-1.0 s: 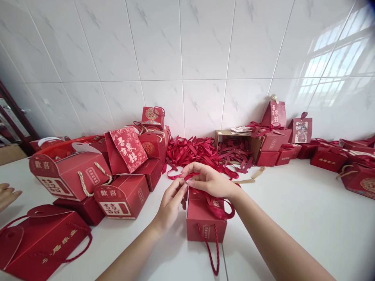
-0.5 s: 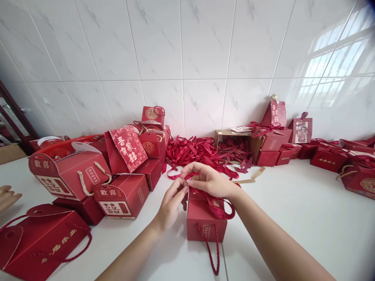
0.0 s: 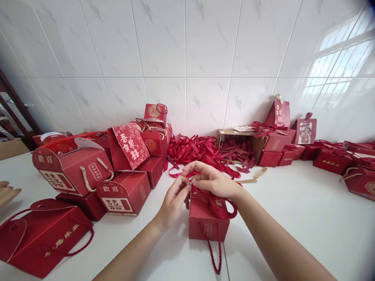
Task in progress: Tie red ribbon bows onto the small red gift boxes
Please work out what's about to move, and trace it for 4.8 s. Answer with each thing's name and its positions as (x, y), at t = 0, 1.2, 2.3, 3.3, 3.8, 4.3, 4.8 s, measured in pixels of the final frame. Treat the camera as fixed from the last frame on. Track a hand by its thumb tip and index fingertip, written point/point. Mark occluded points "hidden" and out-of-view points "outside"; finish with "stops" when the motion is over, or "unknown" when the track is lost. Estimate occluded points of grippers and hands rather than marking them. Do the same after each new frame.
red satin ribbon: (220, 206) (220, 206) (192, 190) (230, 194) (235, 185) (258, 210) (258, 210)
red satin ribbon: hidden hidden hidden (180, 175) (180, 175) (180, 175) (187, 178)
left hand: (190, 185)/(188, 191) (191, 189)/(187, 187) (186, 196)/(178, 200) (194, 186)/(181, 196) (184, 185)/(172, 191) (185, 186)/(176, 191) (182, 182)/(182, 185)
right hand: (193, 184)/(185, 174) (194, 183)/(186, 170) (196, 178)/(189, 167) (228, 190)/(244, 199) (247, 186)/(251, 188) (236, 208)/(230, 211) (244, 169)/(234, 175)

